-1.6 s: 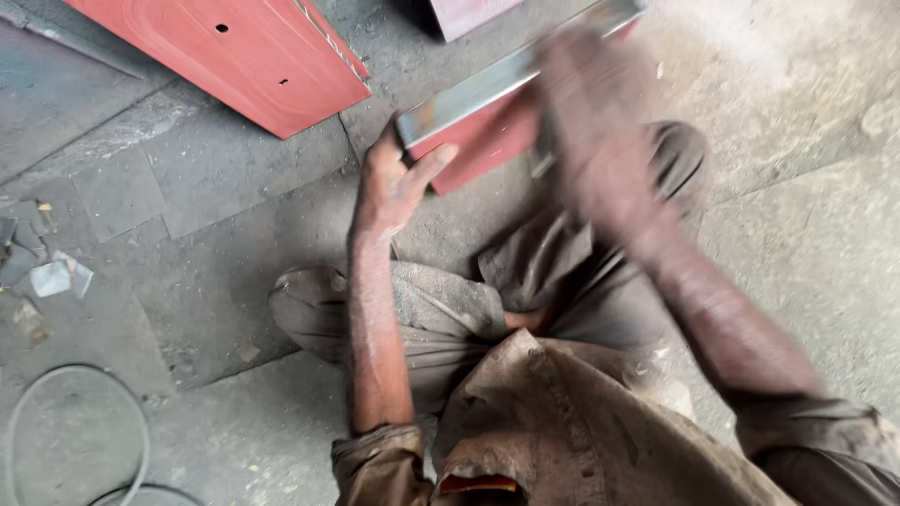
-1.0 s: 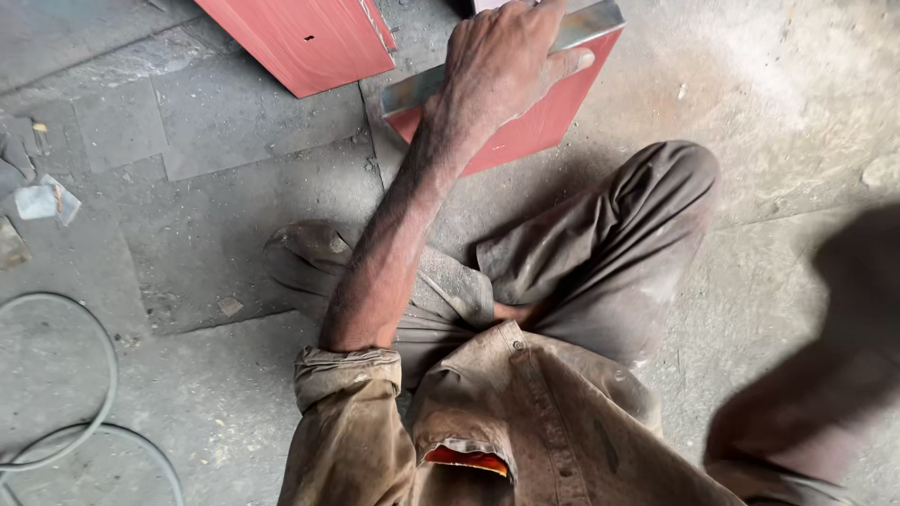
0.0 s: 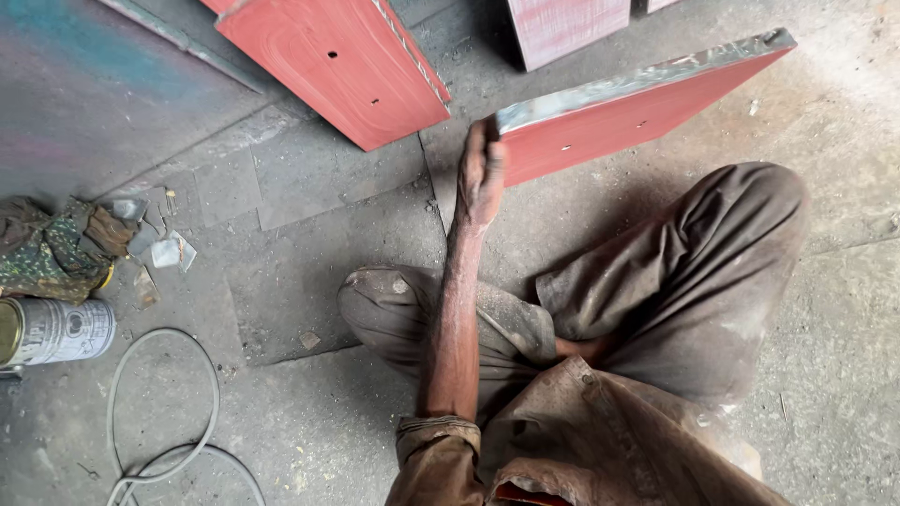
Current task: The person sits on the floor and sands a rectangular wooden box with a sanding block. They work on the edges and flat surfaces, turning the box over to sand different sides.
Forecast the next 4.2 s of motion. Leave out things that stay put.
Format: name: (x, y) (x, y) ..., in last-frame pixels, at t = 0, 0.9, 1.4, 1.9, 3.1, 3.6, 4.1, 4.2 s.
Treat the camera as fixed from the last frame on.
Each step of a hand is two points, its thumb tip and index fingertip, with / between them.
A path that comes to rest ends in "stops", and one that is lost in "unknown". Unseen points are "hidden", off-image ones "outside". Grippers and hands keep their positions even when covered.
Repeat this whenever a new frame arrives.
red rectangular box panel with grey edges: (626, 112) (519, 138) (513, 145) (535, 127) (536, 141) (547, 139) (577, 118) (564, 131)
flat grey sanding pad: hidden (514, 160) (398, 215) (443, 202) (428, 222) (433, 211) (427, 204) (437, 208)
left hand: (493, 139)/(503, 117) (396, 168)/(414, 150) (402, 175)/(405, 158) (423, 172)/(421, 161) (436, 176)/(441, 169) (441, 178)/(449, 173) (439, 172)/(454, 164) (441, 176)/(447, 166)
right hand: (760, 280)/(745, 237) (527, 150)/(482, 114) (419, 216)/(381, 193) (445, 221)/(410, 193) (433, 226)/(404, 207) (455, 206)/(412, 196) (430, 213)/(393, 200) (430, 153)/(418, 170)

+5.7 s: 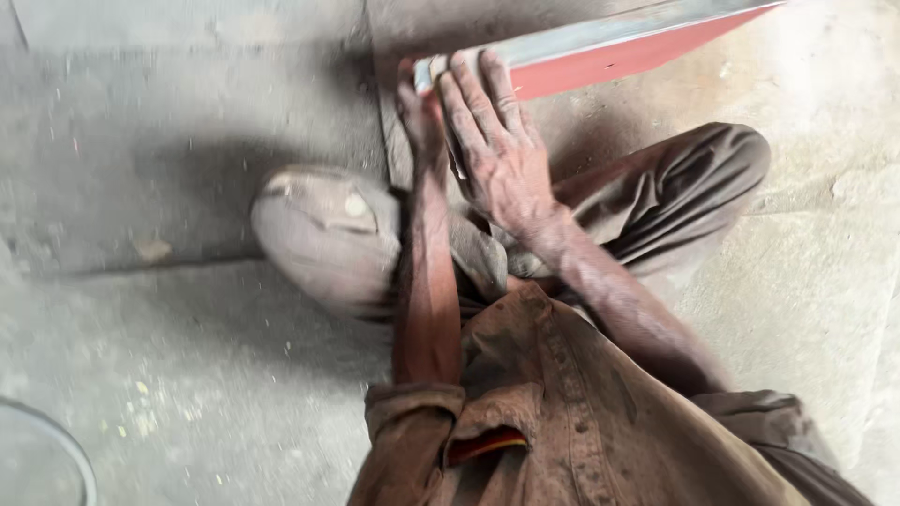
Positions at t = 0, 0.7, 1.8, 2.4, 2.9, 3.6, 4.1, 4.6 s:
red rectangular box panel with grey edges: (591, 53) (601, 41) hidden (567, 33) (563, 47) (559, 63) stops
flat grey sanding pad: (450, 115) (521, 111) (473, 113) (450, 116) (448, 112) (552, 79) (628, 55) (634, 60)
left hand: (393, 56)/(408, 41) (393, 45)/(397, 20) unknown
right hand: (503, 125)/(470, 73) (516, 117)/(535, 46) (476, 123)/(443, 71) (472, 121)/(442, 83) (486, 108)/(442, 73) (616, 87)/(632, 20) (610, 97)/(621, 28) (615, 103)/(644, 29)

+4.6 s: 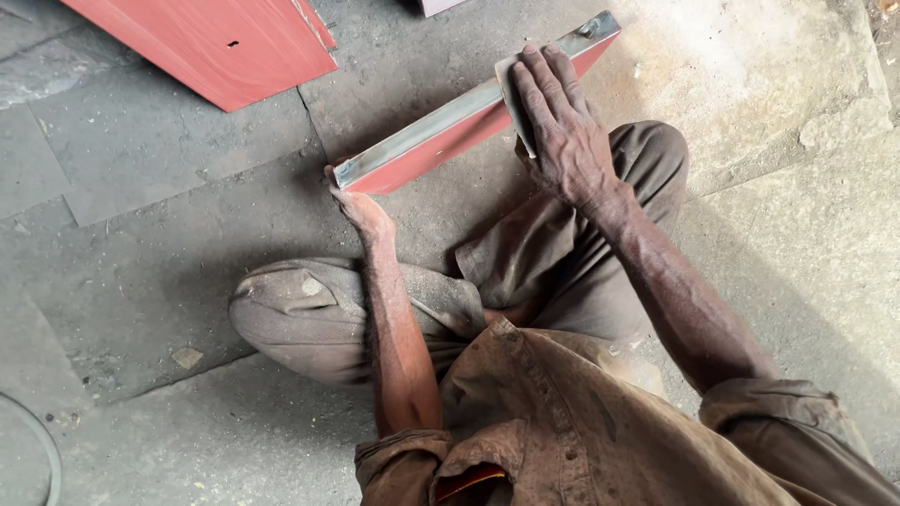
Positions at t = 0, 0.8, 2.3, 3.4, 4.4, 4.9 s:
red rectangular box panel with grey edges: (472, 115) (487, 97) (466, 136) (539, 102) (504, 129) (471, 141)
flat grey sanding pad: (517, 101) (407, 183) (476, 115) (470, 130) (542, 79) (498, 146)
left hand: (318, 172)/(321, 150) (350, 141)/(348, 118) (366, 195)/(367, 204) (365, 203)/(358, 204) (446, 171)/(421, 144) (433, 173)/(406, 151)
right hand: (518, 138)/(511, 77) (418, 188)/(366, 172) (483, 106)/(470, 85) (477, 133)/(467, 99) (562, 106)/(562, 66) (507, 163)/(502, 112)

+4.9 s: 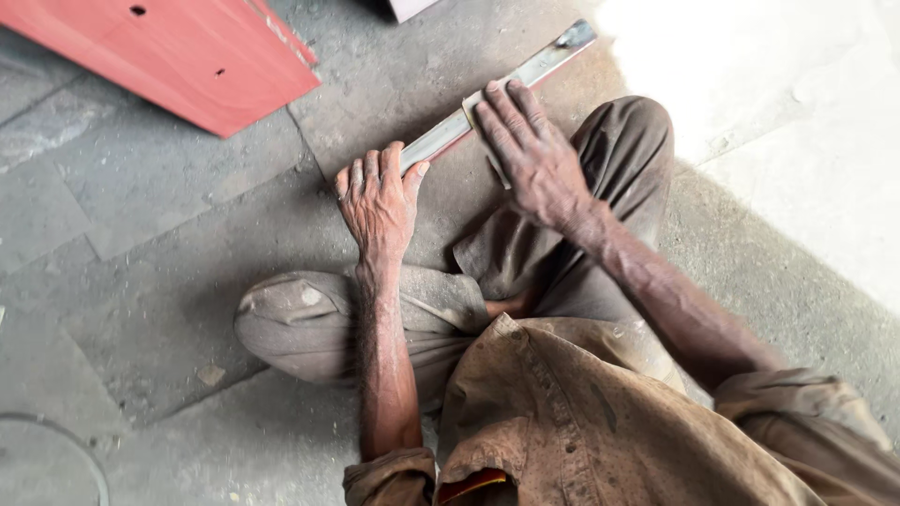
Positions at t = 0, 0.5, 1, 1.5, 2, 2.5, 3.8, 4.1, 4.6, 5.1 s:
red rectangular box panel with grey edges: (458, 126) (463, 117) (475, 114) (465, 126) (468, 124) (487, 101) (487, 86) (485, 87) (480, 91) (471, 101)
flat grey sanding pad: (487, 129) (483, 153) (521, 97) (506, 81) (507, 87) hidden hidden hidden hidden hidden
left hand: (424, 163)/(395, 144) (420, 161)/(390, 143) (424, 163)/(394, 146) (428, 170)/(397, 152) (425, 171)/(395, 153) (431, 155)/(401, 139) (428, 134)/(401, 118) (424, 131)/(396, 115) (424, 134)/(396, 117) (424, 140)/(394, 126)
right hand: (498, 146)/(487, 93) (503, 170)/(476, 116) (544, 120)/(529, 69) (487, 93)/(533, 47) (505, 114)/(535, 61) (606, 47)/(580, 9) outside outside (598, 40)/(587, 36) (570, 58)/(559, 51)

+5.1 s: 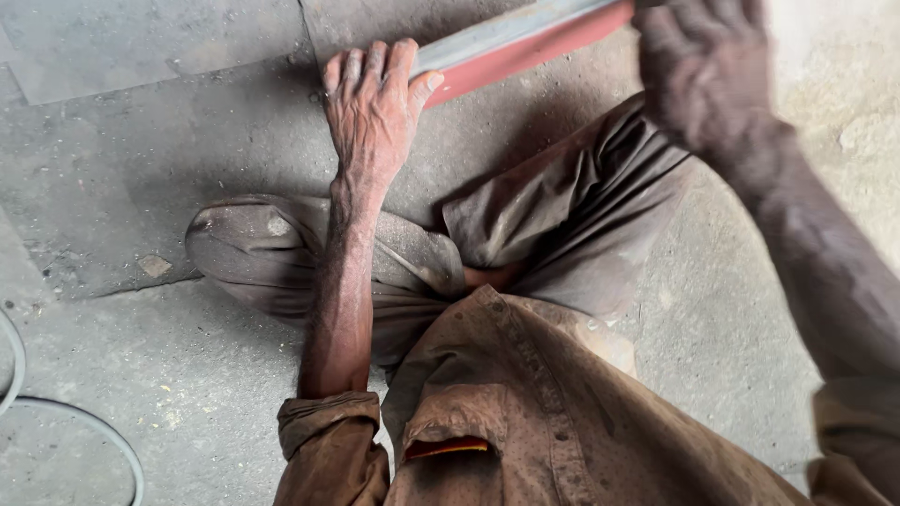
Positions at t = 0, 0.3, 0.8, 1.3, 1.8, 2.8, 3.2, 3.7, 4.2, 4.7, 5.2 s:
red rectangular box panel with grey edges: (506, 49) (511, 50) (507, 58) (502, 66) (517, 62) (507, 61) (483, 70) (531, 36) (497, 50) (520, 36) (468, 55)
flat grey sanding pad: hidden hidden hidden (597, 37) (588, 56) (559, 69) (513, 74) (466, 88) (556, 53) (420, 92) (436, 74)
left hand: (439, 80)/(409, 51) (435, 80)/(403, 53) (433, 86)/(403, 56) (436, 97)/(406, 68) (444, 108)/(413, 73) (443, 100)/(414, 68) (383, 120)/(347, 85) (382, 110)/(351, 76) (386, 106)/(347, 64) (389, 103)/(349, 63) (389, 98)/(356, 61)
right hand: (638, 34)/(628, 20) (674, 24)/(661, 16) (684, 13)/(677, 12) (612, 86)/(601, 47) (592, 113)/(580, 62) (548, 110)/(552, 55) (530, 108)/(524, 41) (488, 96)/(450, 46) (549, 77)/(562, 9) (400, 124)/(376, 64) (440, 114)/(438, 41)

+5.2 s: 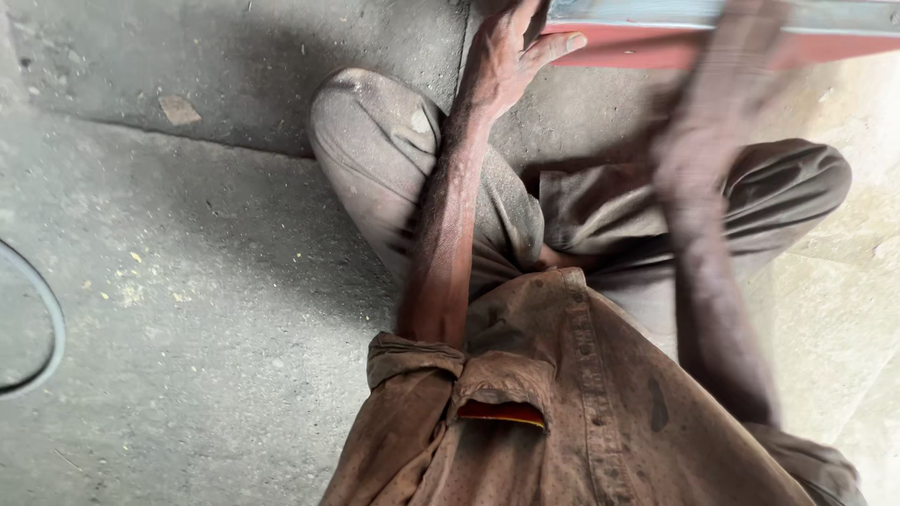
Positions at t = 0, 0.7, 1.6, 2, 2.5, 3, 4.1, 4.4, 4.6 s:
red rectangular box panel with grey edges: (689, 31) (727, 41) (668, 56) outside (877, 111) (886, 74) outside (894, 62) (885, 82)
flat grey sanding pad: (683, 34) (703, 21) outside outside (888, 157) hidden outside outside outside
left hand: (577, 39)/outside (574, 46)/outside (866, 44)/(810, 31) outside outside/(865, 52) outside/(835, 29) outside/(890, 8) outside/(823, 14) (881, 15)/(800, 50)
right hand: (646, 79)/outside (647, 86)/(714, 28) outside outside (885, 169)/outside outside (849, 143)/outside (888, 138)/outside outside

